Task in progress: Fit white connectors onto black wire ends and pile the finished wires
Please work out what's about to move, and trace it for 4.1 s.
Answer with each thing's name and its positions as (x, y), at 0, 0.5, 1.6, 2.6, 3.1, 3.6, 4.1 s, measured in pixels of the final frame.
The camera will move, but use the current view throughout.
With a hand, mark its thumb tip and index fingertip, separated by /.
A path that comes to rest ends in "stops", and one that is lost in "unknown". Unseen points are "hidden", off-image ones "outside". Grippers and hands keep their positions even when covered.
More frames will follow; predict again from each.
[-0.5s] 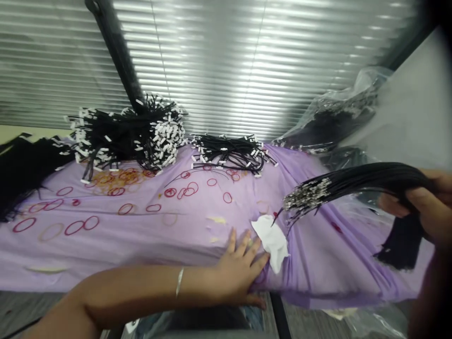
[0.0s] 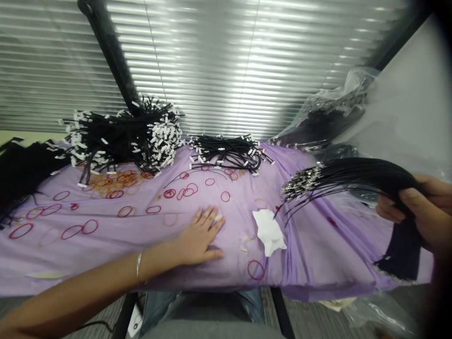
left hand: (226, 254)/(225, 220) (173, 189)/(183, 179) (177, 281)/(191, 237) (163, 240)/(172, 220) (191, 159)/(195, 150) (209, 211)/(218, 197) (211, 204)/(217, 196)

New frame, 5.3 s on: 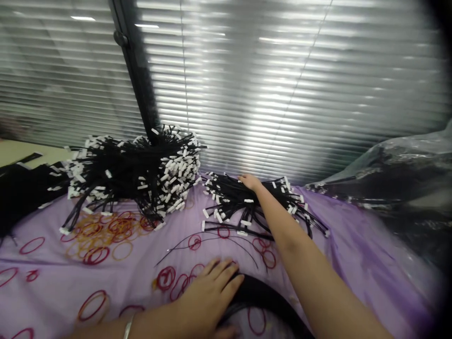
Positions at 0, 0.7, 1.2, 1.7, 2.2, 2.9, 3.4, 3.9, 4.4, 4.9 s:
pair of thin loose black wires: (210, 236) (210, 236) (210, 236) (210, 236) (210, 236) (210, 236) (210, 236) (210, 236) (219, 243) (292, 306)
left hand: outside/(247, 281) outside/(246, 281) outside/(246, 282) (242, 338)/(246, 281) outside/(246, 282) outside/(246, 281) (233, 328)/(243, 281) (219, 272)/(223, 254) (183, 242)/(182, 243) (247, 319)/(248, 284)

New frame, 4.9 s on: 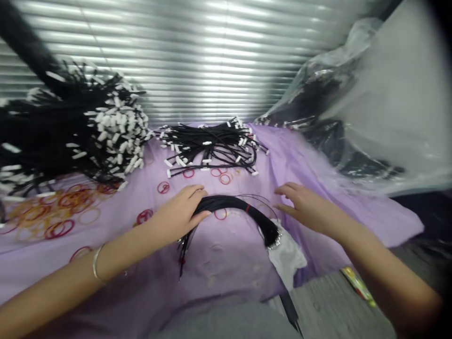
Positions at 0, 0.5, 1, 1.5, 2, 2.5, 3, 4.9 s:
bundle of black wires with metal tips: (230, 202) (234, 202) (235, 201) (236, 202) (236, 204) (240, 168) (215, 172) (341, 179)
pair of thin loose black wires: (237, 195) (237, 197) (237, 196) (239, 196) (239, 196) (239, 165) (220, 179) (322, 164)
left hand: (209, 212)/(209, 196) (228, 206)/(229, 199) (225, 201)/(227, 198) (226, 201)/(228, 199) (226, 204)/(228, 199) (220, 199)/(223, 185) (234, 195)/(220, 186) (206, 252)/(205, 256)
right hand: (275, 206)/(274, 198) (243, 208)/(244, 204) (239, 209)/(246, 206) (244, 218)/(256, 222) (252, 222)/(259, 227) (259, 188)/(269, 198) unknown

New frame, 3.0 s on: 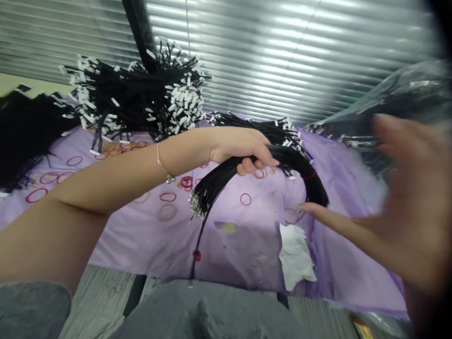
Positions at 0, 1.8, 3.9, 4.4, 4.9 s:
bundle of black wires with metal tips: (265, 154) (404, 203) hidden (335, 163) (284, 200)
pair of thin loose black wires: (272, 160) (383, 181) hidden (329, 152) (287, 195)
left hand: (284, 175)/(273, 164) (231, 223)/(228, 227) (216, 220)/(234, 186) (307, 110)/(302, 179) (244, 199)/(243, 207)

